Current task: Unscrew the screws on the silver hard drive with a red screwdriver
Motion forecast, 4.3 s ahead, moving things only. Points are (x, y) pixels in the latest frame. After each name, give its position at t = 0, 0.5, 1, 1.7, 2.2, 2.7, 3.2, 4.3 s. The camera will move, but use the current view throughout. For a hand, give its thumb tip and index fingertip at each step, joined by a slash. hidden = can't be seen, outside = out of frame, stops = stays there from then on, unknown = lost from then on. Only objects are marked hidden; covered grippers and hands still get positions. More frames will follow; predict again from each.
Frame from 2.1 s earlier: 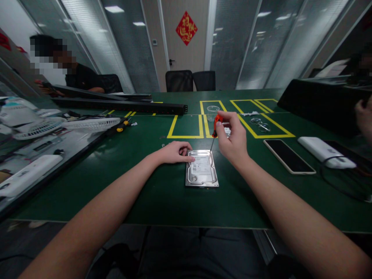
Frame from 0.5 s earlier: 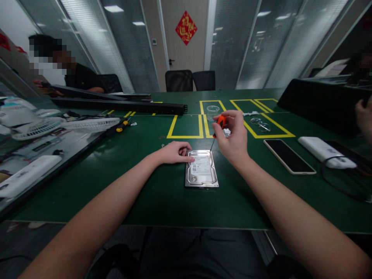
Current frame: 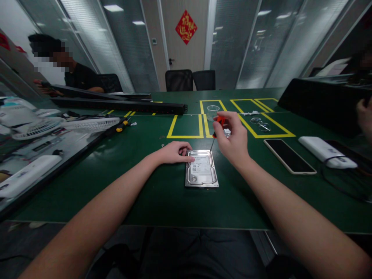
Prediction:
right hand: (216, 124)/(216, 115) (223, 121)/(216, 115) (222, 121)/(216, 114) (222, 121)/(216, 114) (221, 121)/(216, 114) (221, 121)/(215, 114) (220, 121)/(215, 115) (214, 124)/(217, 116)

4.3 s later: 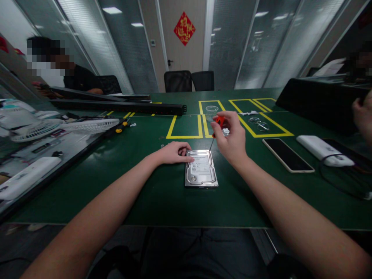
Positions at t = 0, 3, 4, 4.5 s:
right hand: (213, 124)/(216, 116) (223, 118)/(217, 116) (213, 122)/(214, 116) (215, 122)/(213, 114)

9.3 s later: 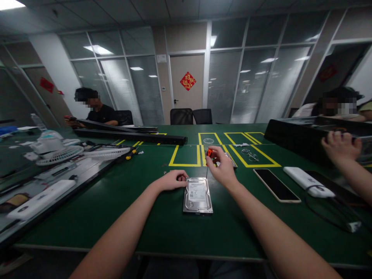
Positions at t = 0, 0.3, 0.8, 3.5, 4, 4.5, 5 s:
left hand: (189, 185)/(188, 181) (190, 185)/(188, 181) (190, 185)/(188, 181) (160, 162)/(160, 157) (173, 170)/(174, 171) (173, 169)/(174, 171) (168, 166)/(169, 167)
right hand: (207, 158)/(208, 149) (207, 157)/(208, 148) (208, 156)/(210, 148) (204, 150)/(206, 142) (210, 152)/(211, 143) stops

